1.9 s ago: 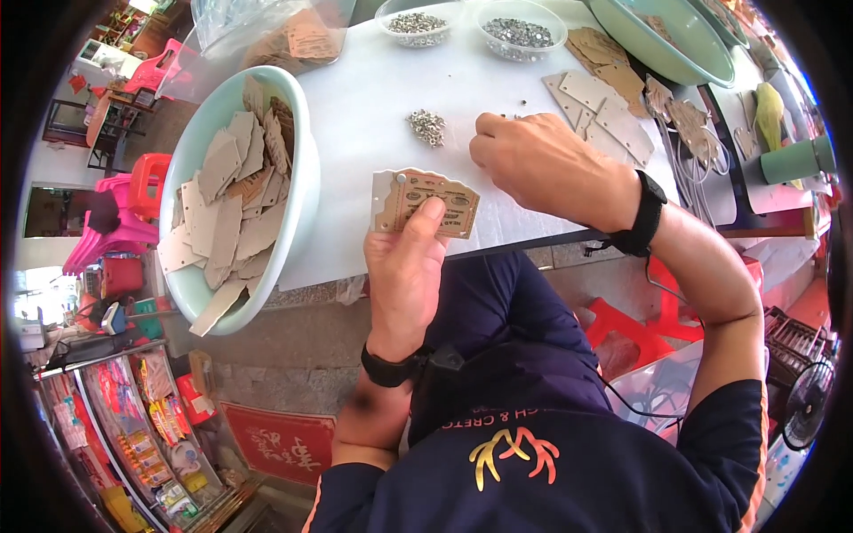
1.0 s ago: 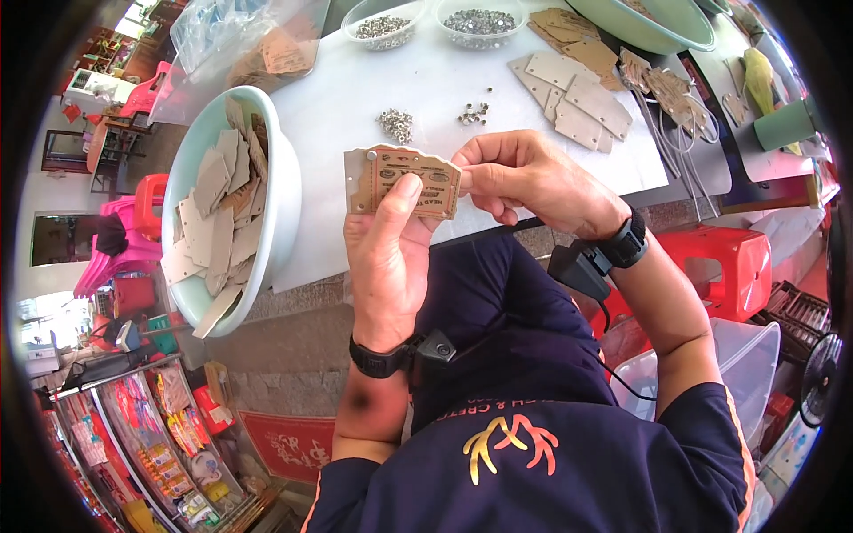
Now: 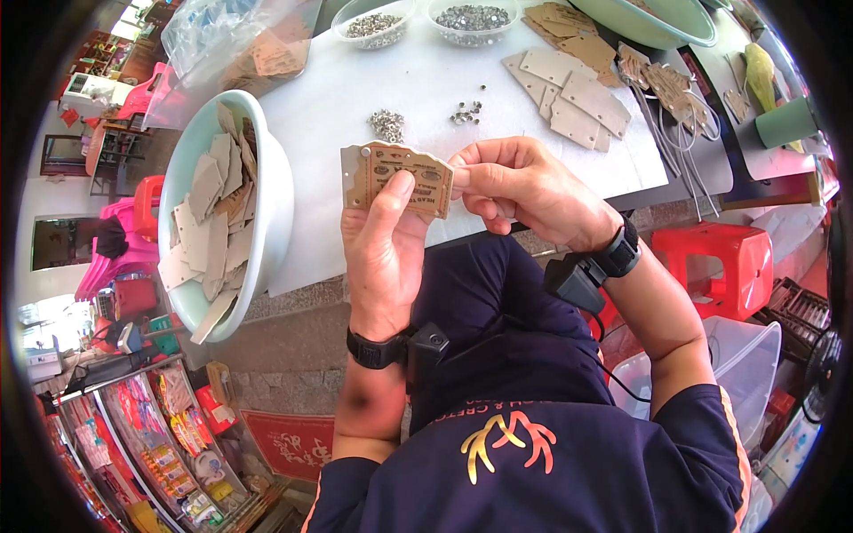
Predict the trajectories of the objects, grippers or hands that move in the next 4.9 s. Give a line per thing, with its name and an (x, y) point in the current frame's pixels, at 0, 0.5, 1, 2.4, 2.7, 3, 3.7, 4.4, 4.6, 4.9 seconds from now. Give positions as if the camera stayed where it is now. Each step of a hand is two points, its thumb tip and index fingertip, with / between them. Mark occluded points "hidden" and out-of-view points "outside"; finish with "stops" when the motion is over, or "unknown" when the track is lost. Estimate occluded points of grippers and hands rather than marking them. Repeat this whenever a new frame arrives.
brown printed label with beige backing: (397, 180) (389, 179) (392, 177) (417, 179) (417, 190) (416, 196) (394, 187) (395, 174) (404, 170) (413, 174)
left hand: (400, 183)/(401, 152) (396, 179)/(395, 154) (394, 177)/(392, 153) (421, 177)/(414, 148) (419, 193)/(423, 164) (422, 196)/(429, 174) (403, 185)/(405, 162) (409, 170)/(410, 149) (416, 165)/(416, 143) (428, 168)/(424, 143)
right hand: (458, 173)/(452, 187) (447, 187)/(442, 178) (447, 184)/(442, 181) (451, 161)/(449, 164) (457, 173)/(458, 179) (456, 186)/(464, 194) (495, 81)/(496, 78) (462, 106)/(464, 97) (455, 151)/(456, 143) (462, 159)/(464, 156)

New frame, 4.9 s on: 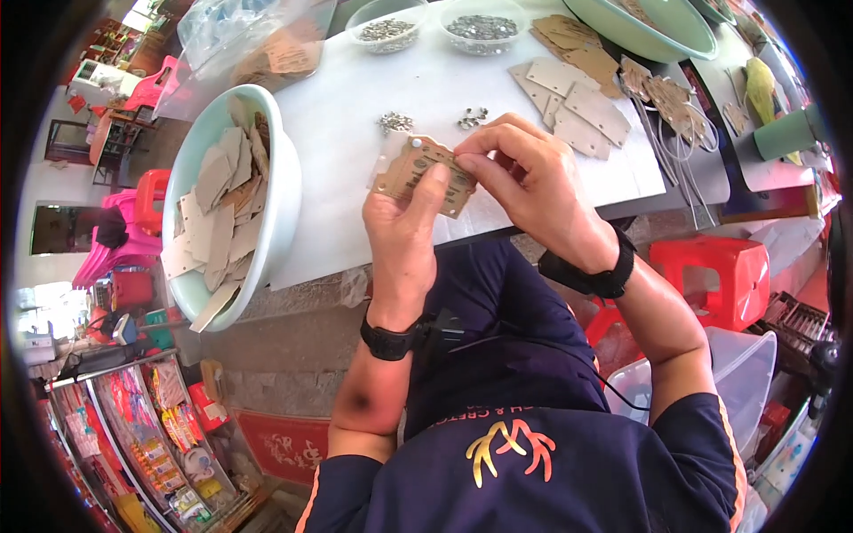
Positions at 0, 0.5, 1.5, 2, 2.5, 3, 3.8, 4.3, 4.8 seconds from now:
left hand: (437, 168)/(434, 144) (449, 172)/(445, 146) (455, 171)/(450, 146) (460, 175)/(450, 151) (448, 172)/(438, 145) (445, 171)/(438, 146) (455, 172)/(450, 147) (449, 166)/(444, 142) (455, 165)/(453, 144)

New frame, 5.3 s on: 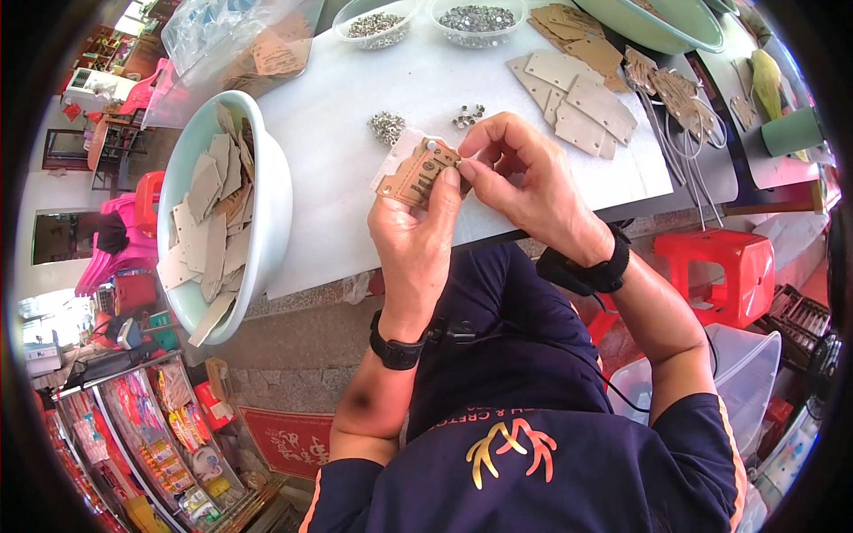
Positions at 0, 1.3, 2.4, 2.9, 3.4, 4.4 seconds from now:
brown printed label with beige backing: (421, 171) (418, 185) (452, 211) (458, 212) (444, 195) (422, 189)
left hand: (454, 173)/(446, 147) (438, 189)/(435, 162) (479, 228)/(481, 192) (485, 230)/(491, 196) (469, 203)/(475, 179) (443, 190)/(440, 160)
right hand: (466, 172)/(473, 156) (462, 181)/(451, 177) (503, 229)/(512, 217) (508, 227)/(511, 220) (488, 208)/(495, 215) (493, 187)/(489, 203)

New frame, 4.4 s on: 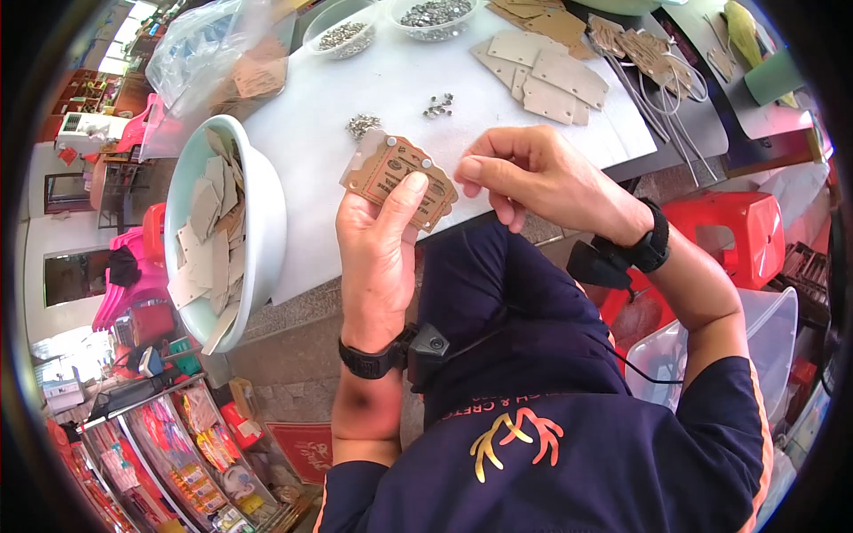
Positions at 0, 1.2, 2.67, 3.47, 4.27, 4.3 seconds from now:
brown printed label with beige backing: (399, 180) (380, 196) (362, 190) (354, 188) (369, 172) (369, 172)
small silver rivet: (426, 163) (395, 169) (379, 168) (366, 163) (386, 147) (385, 146)
left hand: (417, 177)/(413, 150) (410, 204)/(407, 171) (389, 201)/(403, 185) (378, 193)/(393, 184) (401, 174)/(413, 162) (401, 173)/(414, 162)
right hand: (465, 168)/(467, 186) (438, 191)/(439, 209) (448, 92)/(461, 86) (476, 159)/(477, 152) (432, 179)/(437, 172) (432, 177)/(438, 170)

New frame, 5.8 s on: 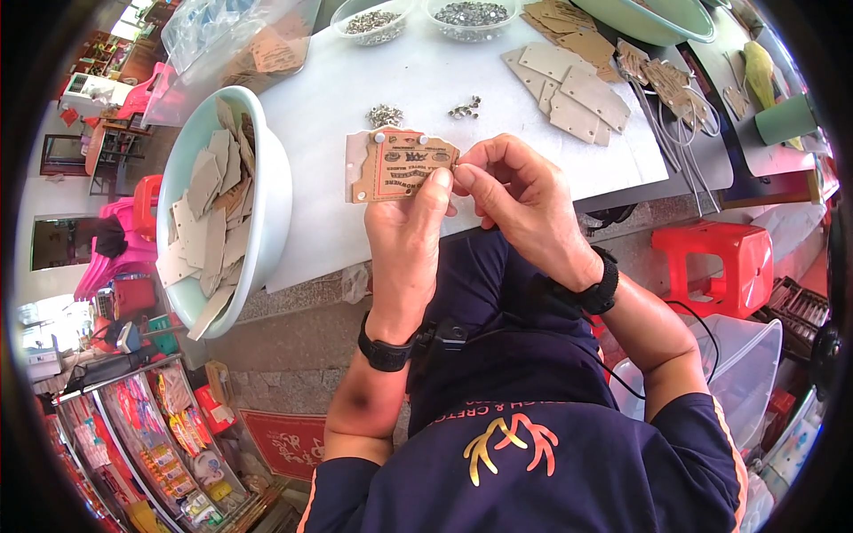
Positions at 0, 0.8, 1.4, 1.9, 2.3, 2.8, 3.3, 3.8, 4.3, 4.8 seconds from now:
brown printed label with beige backing: (401, 167) (405, 172) (405, 175) (411, 196) (417, 190) (414, 170) (415, 168) (408, 166) (412, 164) (416, 168)
small silver rivet: (422, 140) (431, 146) (427, 148) (431, 146) (435, 145) (440, 144) (441, 142) (431, 139) (432, 136) (442, 139)
left hand: (442, 174)/(446, 157) (447, 178)/(449, 155) (447, 188)/(461, 169) (448, 188)/(442, 168) (454, 189)/(452, 165) (454, 181)/(458, 160) (455, 178)/(459, 157) (447, 168)/(451, 149) (449, 168)/(455, 152) (453, 168)/(464, 157)
right hand: (461, 174)/(464, 173) (464, 177)/(462, 167) (468, 175)/(460, 180) (471, 174)/(457, 167) (475, 173)/(461, 158) (480, 172)/(469, 156) (477, 174)/(471, 159) (474, 176)/(481, 157) (474, 179)/(484, 167) (478, 178)/(482, 171)

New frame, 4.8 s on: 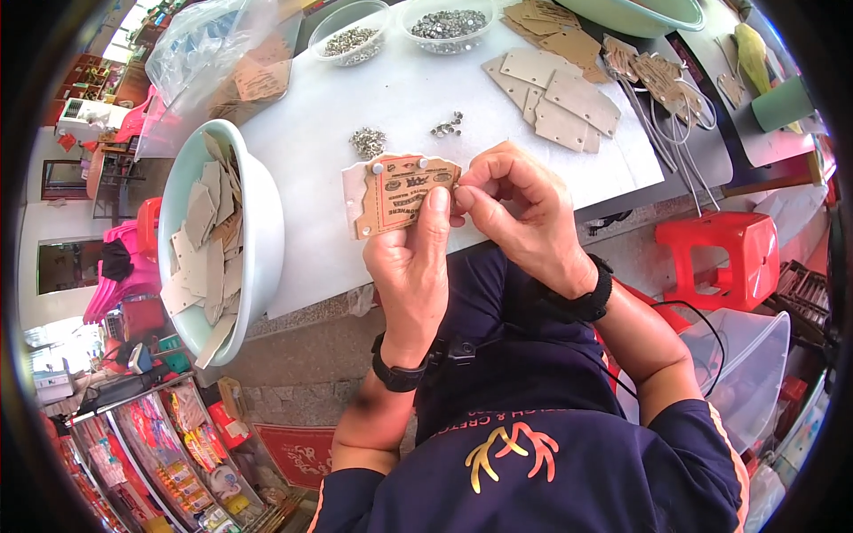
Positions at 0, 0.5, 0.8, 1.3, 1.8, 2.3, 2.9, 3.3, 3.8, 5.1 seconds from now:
brown printed label with beige backing: (400, 195) (406, 199) (413, 203) (401, 201) (395, 177) (394, 177) (397, 181) (398, 182) (402, 184) (405, 193)
small silver rivet: (422, 163) (433, 167) (441, 174) (424, 169) (413, 152) (411, 150) (416, 153) (418, 153) (423, 154) (430, 167)
left hand: (435, 193)/(447, 179) (442, 199)/(444, 174) (446, 205)/(448, 181) (437, 199)/(439, 180) (424, 186)/(436, 173) (424, 186)/(440, 175) (429, 186)/(446, 181) (432, 187)/(448, 182) (437, 189)/(451, 179) (448, 206)/(447, 178)
right hand: (464, 199)/(467, 191) (465, 189)/(466, 175) (473, 200)/(469, 185) (460, 191)/(461, 185) (458, 181)/(455, 187) (457, 182)/(453, 173) (457, 196)/(468, 185) (458, 191)/(466, 185) (460, 188)/(464, 183) (467, 192)/(464, 186)

